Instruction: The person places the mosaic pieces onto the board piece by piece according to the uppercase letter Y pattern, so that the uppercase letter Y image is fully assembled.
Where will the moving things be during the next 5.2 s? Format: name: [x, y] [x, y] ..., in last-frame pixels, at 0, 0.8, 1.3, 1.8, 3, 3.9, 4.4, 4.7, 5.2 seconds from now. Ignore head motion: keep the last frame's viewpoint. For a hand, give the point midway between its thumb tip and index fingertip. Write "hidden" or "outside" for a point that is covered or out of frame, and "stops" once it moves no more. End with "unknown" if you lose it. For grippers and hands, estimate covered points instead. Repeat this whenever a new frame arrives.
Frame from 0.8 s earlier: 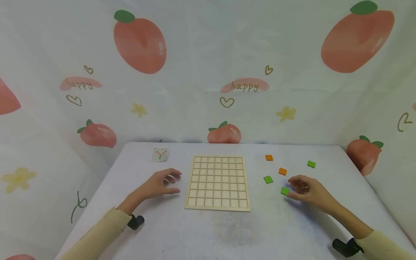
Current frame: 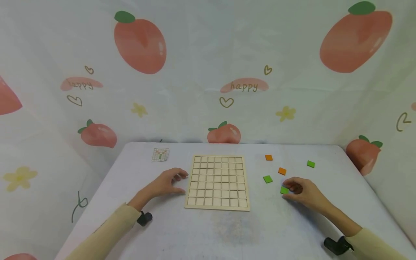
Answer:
green square mosaic tile: [285, 191] [284, 188] [276, 184] [263, 181] [241, 186] [224, 189] [219, 192] stops
right hand: [283, 193] [282, 191] [274, 187] [260, 184] [238, 189] [220, 192] [215, 195] stops

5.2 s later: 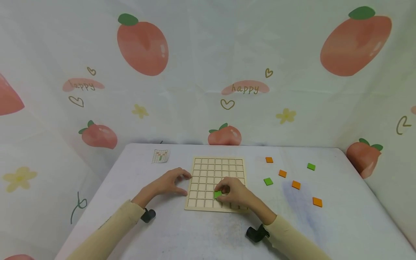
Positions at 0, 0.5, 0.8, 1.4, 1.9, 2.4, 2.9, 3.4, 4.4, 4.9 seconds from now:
right hand: [214, 197] [213, 197] [213, 197] [215, 196] [228, 189] [249, 191] [265, 191] [275, 187] [267, 183] [266, 185]

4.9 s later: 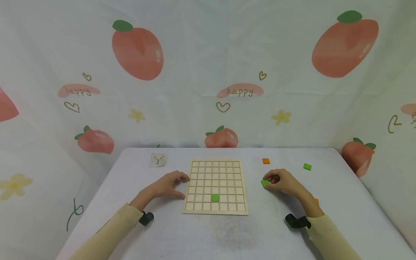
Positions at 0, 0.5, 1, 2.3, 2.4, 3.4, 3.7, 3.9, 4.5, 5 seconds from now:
green square mosaic tile: [265, 182] [265, 182] [263, 180] [240, 178] [239, 178] [225, 183] [219, 185] [217, 186] [215, 188] [215, 189]
right hand: [263, 186] [263, 186] [261, 184] [238, 182] [237, 182] [223, 186] [217, 188] [214, 190] stops

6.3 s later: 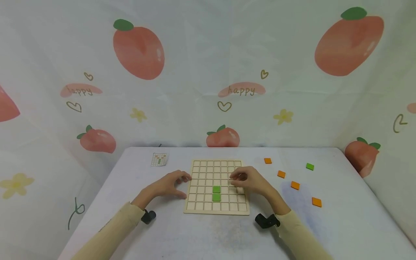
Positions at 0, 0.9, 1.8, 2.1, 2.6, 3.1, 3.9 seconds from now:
right hand: [229, 183] [219, 192] [218, 193] [221, 191] [240, 187] [273, 186] [303, 176]

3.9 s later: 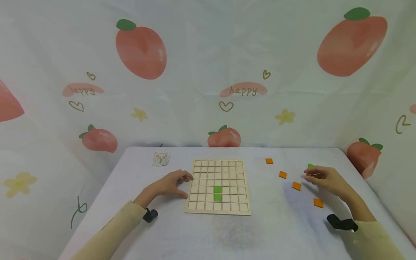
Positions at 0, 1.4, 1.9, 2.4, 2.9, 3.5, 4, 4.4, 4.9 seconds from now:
green square mosaic tile: [311, 165] [311, 167] [308, 167] [290, 164] [269, 167] [241, 174] [225, 178] [219, 180] [218, 181]
right hand: [305, 177] [311, 169] [307, 170] [288, 166] [267, 169] [239, 177] [222, 181] [215, 183] [214, 183]

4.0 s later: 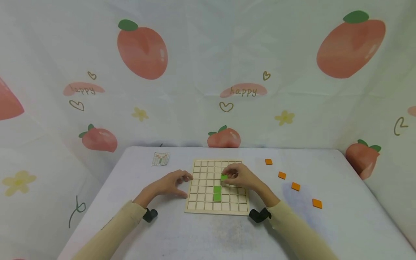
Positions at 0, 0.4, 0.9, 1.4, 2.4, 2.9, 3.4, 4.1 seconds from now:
right hand: [221, 181] [215, 183] [214, 183] [214, 184] [239, 176] [265, 172] [281, 173] [292, 180]

